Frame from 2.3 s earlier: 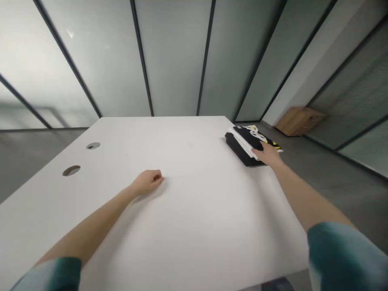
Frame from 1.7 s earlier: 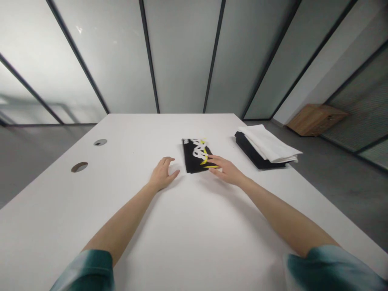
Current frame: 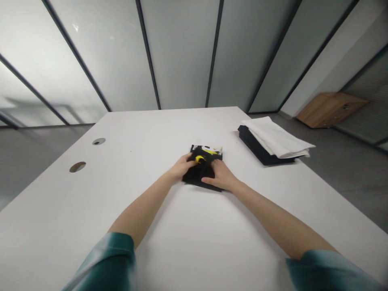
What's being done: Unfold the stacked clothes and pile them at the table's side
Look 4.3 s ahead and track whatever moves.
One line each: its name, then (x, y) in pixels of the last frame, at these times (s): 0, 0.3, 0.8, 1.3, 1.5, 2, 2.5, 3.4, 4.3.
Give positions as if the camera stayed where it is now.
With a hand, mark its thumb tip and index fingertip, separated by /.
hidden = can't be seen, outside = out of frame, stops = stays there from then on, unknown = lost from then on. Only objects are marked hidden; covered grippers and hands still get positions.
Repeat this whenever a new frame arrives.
black T-shirt with yellow and white print: (203, 166) (204, 168) (185, 165) (184, 173) (184, 174) hidden hidden (72, 182) (72, 182)
cream white garment: (278, 137) (278, 137) (278, 137) (278, 137) (278, 137) (278, 137) (278, 137) (278, 137) (175, 155)
left hand: (199, 163)/(199, 159) (193, 152)/(193, 151) (161, 143)/(159, 142) (191, 151)/(188, 155) (151, 123)/(163, 125) unknown
right hand: (200, 180)/(200, 162) (214, 163)/(212, 165) (242, 146)/(242, 146) (236, 149)/(234, 152) (236, 149)/(233, 152) (235, 149)/(232, 153) (233, 150)/(231, 155) (257, 139)/(255, 137) (206, 162)/(202, 162)

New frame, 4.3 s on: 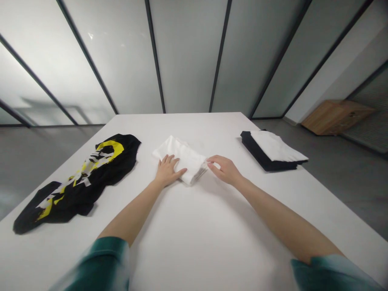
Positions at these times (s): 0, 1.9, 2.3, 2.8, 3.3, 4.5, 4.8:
cream white garment: (181, 158) (186, 172) (190, 168) (190, 168) (192, 168) (162, 178) (132, 176)
left hand: (184, 169)/(179, 157) (146, 148)/(152, 153) (151, 150)/(150, 150) (177, 171)/(179, 163) (183, 171)/(185, 173) (120, 148)/(124, 135) unknown
right hand: (208, 165)/(205, 165) (218, 155)/(213, 161) (237, 150)/(236, 146) (224, 159)/(223, 158) (232, 152)/(229, 152) (232, 162)/(231, 165) (235, 163)/(234, 166)

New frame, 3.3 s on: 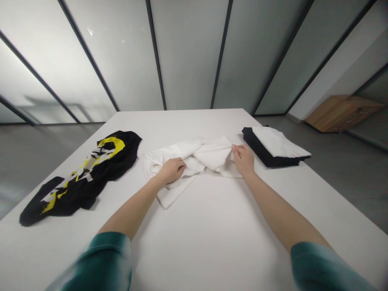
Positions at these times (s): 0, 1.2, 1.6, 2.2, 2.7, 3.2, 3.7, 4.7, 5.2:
cream white garment: (192, 163) (161, 164) (135, 167) (117, 168) (100, 157) (72, 180) stops
white garment: (280, 143) (280, 143) (280, 143) (280, 143) (280, 143) (280, 143) (280, 143) (184, 154) (188, 168)
left hand: (184, 167)/(186, 169) (120, 142)/(124, 130) unknown
right hand: (234, 148)/(230, 148) (233, 158)/(232, 161) (237, 159)/(236, 162) (234, 161)/(233, 164) (233, 161)/(233, 165) (233, 161)/(233, 165) (267, 147)/(266, 143) (218, 159)/(216, 161) (206, 172)/(204, 161)

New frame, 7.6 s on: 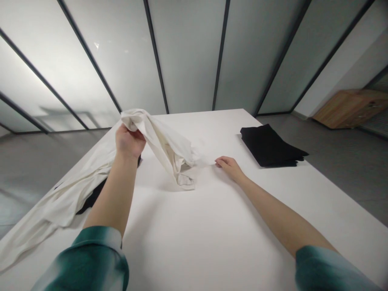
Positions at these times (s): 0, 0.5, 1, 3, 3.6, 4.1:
white garment: (164, 145) (198, 161) (162, 164) (127, 161) (120, 164) (87, 157)
left hand: (134, 120)/(138, 116) (195, 134)/(206, 129) (128, 134)/(123, 129) (132, 159)/(123, 163) (106, 163)/(100, 168) (53, 131)/(41, 122)

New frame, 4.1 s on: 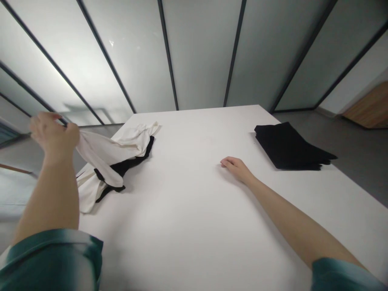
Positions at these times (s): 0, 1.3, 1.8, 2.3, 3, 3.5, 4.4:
white garment: (103, 151) (115, 158) stops
black T-shirt with pink lettering: (290, 146) (284, 124) (198, 157) (200, 156) (202, 154) (201, 155) (190, 155)
left hand: (74, 126)/(64, 118) (194, 166)/(194, 161) (188, 153)/(181, 143) (176, 148)/(177, 146) (189, 161)/(188, 155) (199, 164)/(197, 153) unknown
right hand: (222, 162)/(221, 166) (295, 129)/(300, 122) (217, 152)/(216, 145) (230, 149)/(227, 146) (219, 161)/(218, 153) (212, 153)/(213, 155) (222, 162)/(222, 155)

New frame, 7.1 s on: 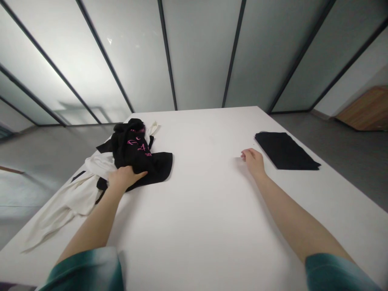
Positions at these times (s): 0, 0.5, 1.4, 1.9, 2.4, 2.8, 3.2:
black T-shirt with pink lettering: (135, 154) (129, 150) (108, 174) stops
dark navy folded garment: (286, 150) (286, 150) (286, 150) (286, 150) (286, 150) (250, 150) (194, 150)
left hand: (144, 172)/(133, 176) (96, 138)/(98, 146) (131, 159)/(126, 148) (178, 162)/(177, 151) (195, 163)/(193, 156) (197, 164)/(194, 154) (201, 166)/(200, 158)
right hand: (244, 151)/(241, 154) (243, 152)/(240, 155) (241, 152)/(239, 155) (242, 152)/(240, 154) (263, 151)/(269, 145) (233, 159)/(233, 153) (225, 157)/(222, 158)

